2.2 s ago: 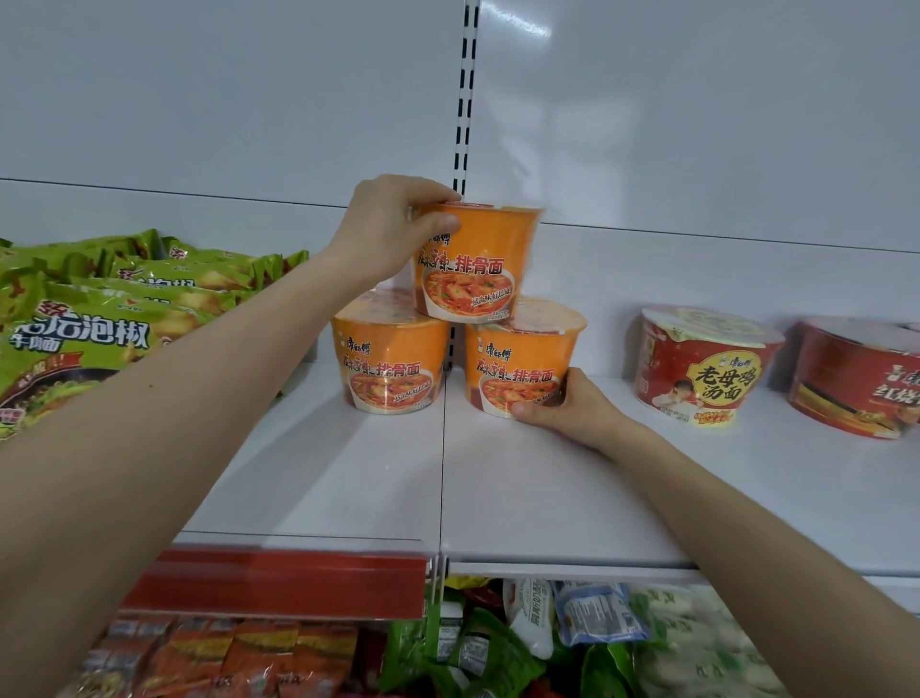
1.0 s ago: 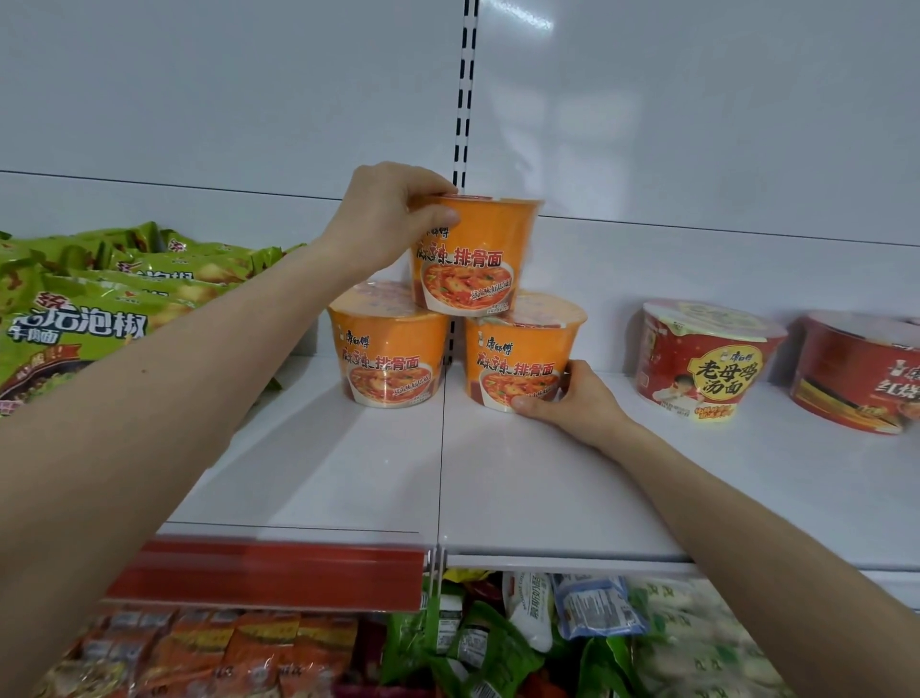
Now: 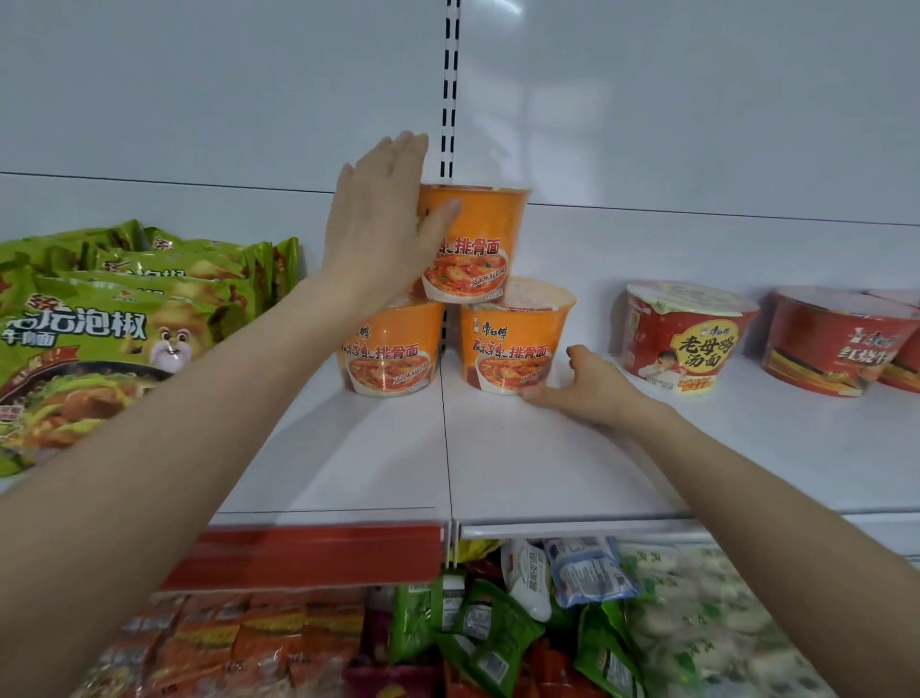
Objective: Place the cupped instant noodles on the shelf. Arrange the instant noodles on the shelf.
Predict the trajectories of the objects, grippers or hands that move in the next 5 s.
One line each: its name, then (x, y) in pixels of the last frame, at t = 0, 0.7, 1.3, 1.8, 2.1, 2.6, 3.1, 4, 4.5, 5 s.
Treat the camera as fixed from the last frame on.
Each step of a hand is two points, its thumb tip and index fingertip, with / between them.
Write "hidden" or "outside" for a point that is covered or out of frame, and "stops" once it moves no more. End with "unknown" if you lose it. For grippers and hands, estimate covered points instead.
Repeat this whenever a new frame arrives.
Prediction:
green instant noodle packet: (101, 371) (101, 371) (101, 371) (101, 371) (84, 372) (127, 354) (130, 356) (155, 362) (91, 355) (100, 355)
left hand: (453, 193)/(419, 125) (162, 558)/(133, 568) unknown
right hand: (522, 386)/(565, 352) (378, 447)/(391, 453) outside outside (134, 435)/(174, 340) (147, 417)/(159, 325) (121, 373)/(196, 305) (196, 196)/(252, 230) (131, 412)/(87, 310) (110, 409)/(57, 342)

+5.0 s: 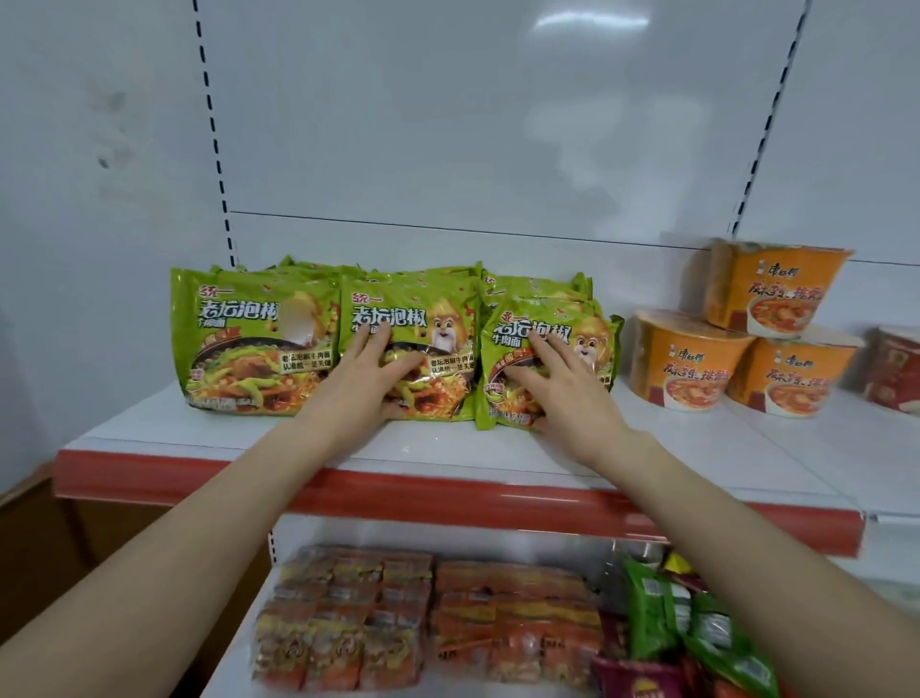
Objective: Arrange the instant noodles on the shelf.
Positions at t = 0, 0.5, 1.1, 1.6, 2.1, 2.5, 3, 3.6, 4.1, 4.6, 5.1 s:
green instant noodle packet: (254, 343) (255, 341) (268, 344) (287, 345) (285, 345) (274, 340) (262, 342) stops
left hand: (407, 400)/(425, 340) (316, 373)/(316, 336) (243, 306)/(195, 285) (273, 305)/(262, 293) (267, 285)/(278, 295) (331, 400)/(327, 340) (395, 399)/(397, 328) (483, 414)/(478, 347) (494, 411)/(497, 362) (491, 416)/(497, 373) (484, 413)/(497, 372)
right hand: (535, 406)/(500, 353) (412, 402)/(395, 357) (299, 397)/(273, 338) (343, 442)/(320, 379) (327, 431)/(313, 370) (425, 437)/(402, 389) (450, 408)/(440, 367) (505, 415)/(519, 339) (559, 321)/(574, 325) (560, 376)/(606, 336) (555, 415)/(607, 327)

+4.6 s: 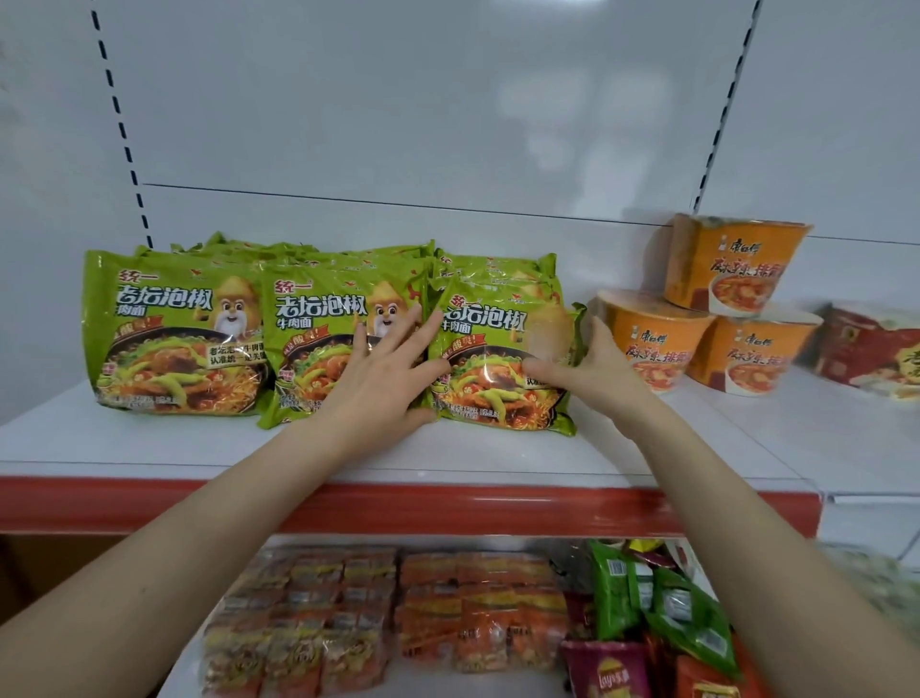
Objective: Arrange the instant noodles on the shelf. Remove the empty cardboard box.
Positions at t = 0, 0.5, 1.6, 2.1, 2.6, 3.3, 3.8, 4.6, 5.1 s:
green instant noodle packet: (502, 360) (497, 346) (492, 337) stops
left hand: (442, 409)/(448, 362) (436, 406)/(449, 360) (450, 683)/(399, 670) outside outside outside outside outside unknown
right hand: (515, 364)/(565, 318) (511, 405)/(566, 309) (552, 476)/(549, 437) outside/(299, 644) outside outside outside outside outside

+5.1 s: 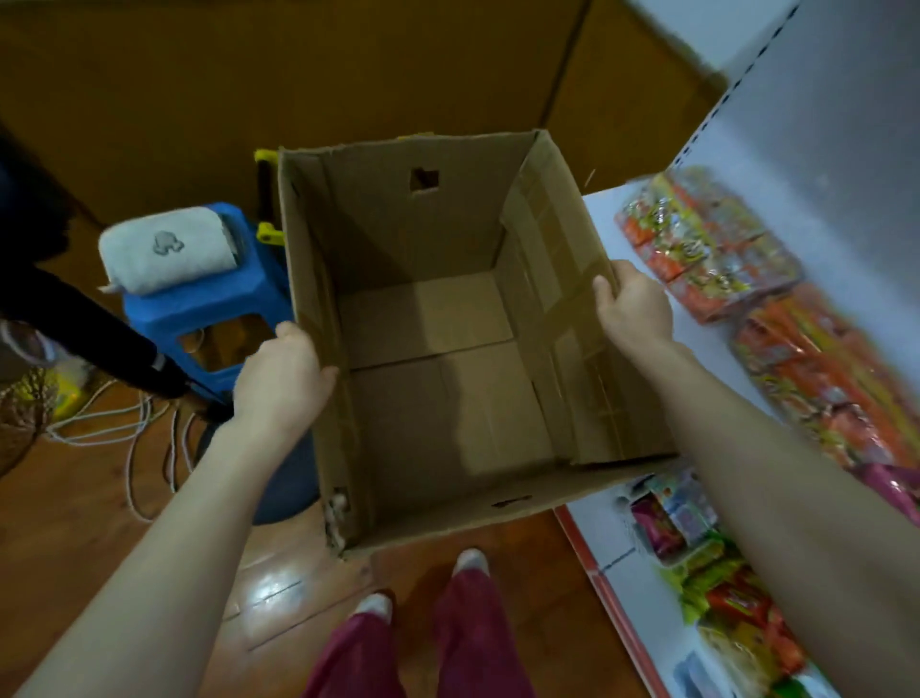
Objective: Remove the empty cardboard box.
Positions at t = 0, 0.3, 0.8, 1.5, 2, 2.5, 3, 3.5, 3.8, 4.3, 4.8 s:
empty cardboard box: (453, 345) (457, 371) (559, 610) outside outside hidden hidden hidden hidden hidden hidden
left hand: (331, 360)/(296, 345) (306, 332)/(267, 308) (343, 412)/(309, 368) outside/(630, 627) outside unknown
right hand: (600, 272)/(604, 269) (668, 294)/(674, 297) (842, 495)/(842, 489) outside unknown

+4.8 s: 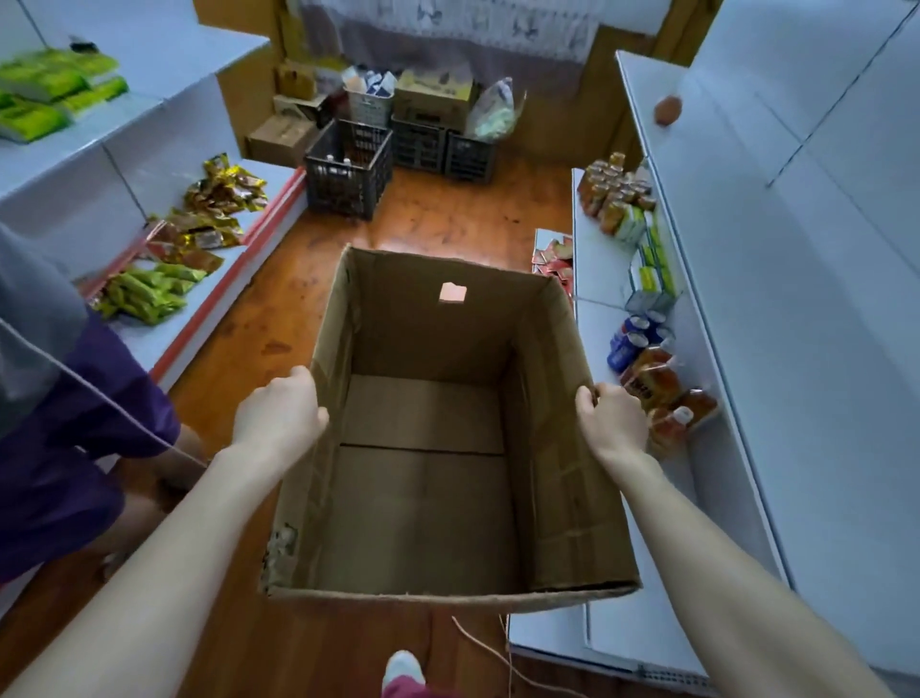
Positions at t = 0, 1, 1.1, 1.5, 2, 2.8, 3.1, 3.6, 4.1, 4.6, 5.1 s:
empty cardboard box: (443, 435) (439, 161) (450, 148) (486, 101) (483, 55) outside outside outside (453, 6) (439, 25) (439, 28)
left hand: (323, 394)/(312, 394) (365, 121)/(351, 113) (379, 111)/(367, 104) (430, 70)/(421, 68) (438, 30)/(429, 28) outside outside outside outside/(421, 1) (417, 25)/(412, 28) (416, 23)/(414, 32)
right hand: (587, 383)/(586, 396) (537, 134)/(541, 153) (542, 123)/(545, 140) (553, 73)/(555, 89) (537, 33)/(539, 45) outside outside outside outside/(476, 4) (460, 16)/(459, 20) (459, 19)/(458, 22)

